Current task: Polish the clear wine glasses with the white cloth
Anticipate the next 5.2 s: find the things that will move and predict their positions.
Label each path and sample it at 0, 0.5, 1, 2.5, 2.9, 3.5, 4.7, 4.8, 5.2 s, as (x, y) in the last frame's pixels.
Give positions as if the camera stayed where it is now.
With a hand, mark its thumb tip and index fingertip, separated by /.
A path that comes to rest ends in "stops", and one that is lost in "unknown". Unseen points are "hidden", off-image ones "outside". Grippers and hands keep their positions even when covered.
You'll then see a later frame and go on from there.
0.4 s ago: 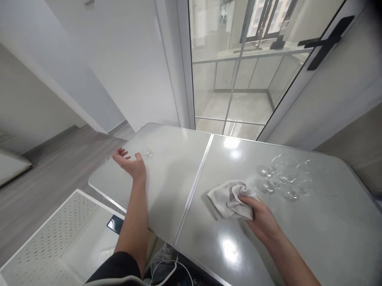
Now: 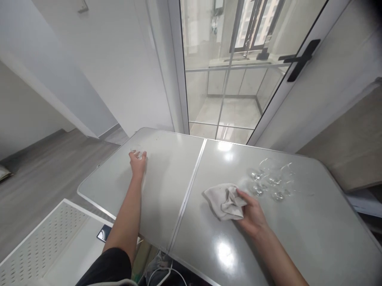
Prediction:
white cloth: (224, 202) (224, 198) (228, 195) (233, 216) (220, 216) (220, 215) (215, 206) (213, 218) (220, 220)
clear wine glass: (139, 156) (189, 182) (211, 203) (202, 209) (178, 215) (190, 217) (201, 215) (204, 226) (212, 221)
left hand: (145, 153)/(136, 151) (198, 189)/(196, 174) (208, 209)/(211, 192) (209, 221)/(209, 204) (206, 209)/(197, 220) (205, 203)/(202, 214) (208, 231)/(208, 207) (211, 243)/(213, 232) (208, 233)/(211, 207)
right hand: (238, 192)/(232, 192) (231, 195)/(228, 194) (233, 193)/(229, 195) (234, 236)/(223, 191) (219, 236)/(210, 228) (217, 234)/(205, 217) (227, 223)/(213, 203) (216, 234)/(205, 217) (212, 217)/(208, 218)

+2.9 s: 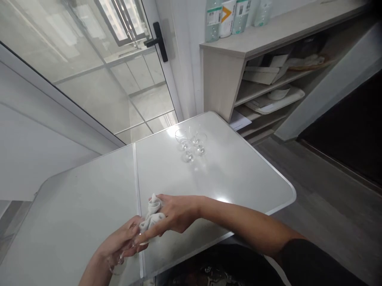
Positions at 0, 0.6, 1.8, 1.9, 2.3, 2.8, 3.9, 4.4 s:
white cloth: (153, 214) (153, 212) (143, 211) (150, 220) (162, 213) (144, 222) (161, 200) (160, 189)
clear wine glass: (133, 242) (147, 231) (148, 224) (155, 229) (165, 215) (153, 226) (158, 214) (162, 202)
left hand: (139, 220)/(147, 231) (141, 212)/(153, 219) (152, 235)/(152, 210) (156, 244)/(162, 228) (164, 229)/(158, 206) (159, 237)/(160, 222) (155, 224)/(150, 233) (161, 211)/(156, 221)
right hand: (161, 230)/(142, 237) (157, 231)/(138, 229) (158, 216)/(141, 209) (159, 231)/(141, 227) (153, 218)/(154, 220) (158, 226)/(147, 233) (164, 202)/(154, 208) (161, 189)/(160, 191)

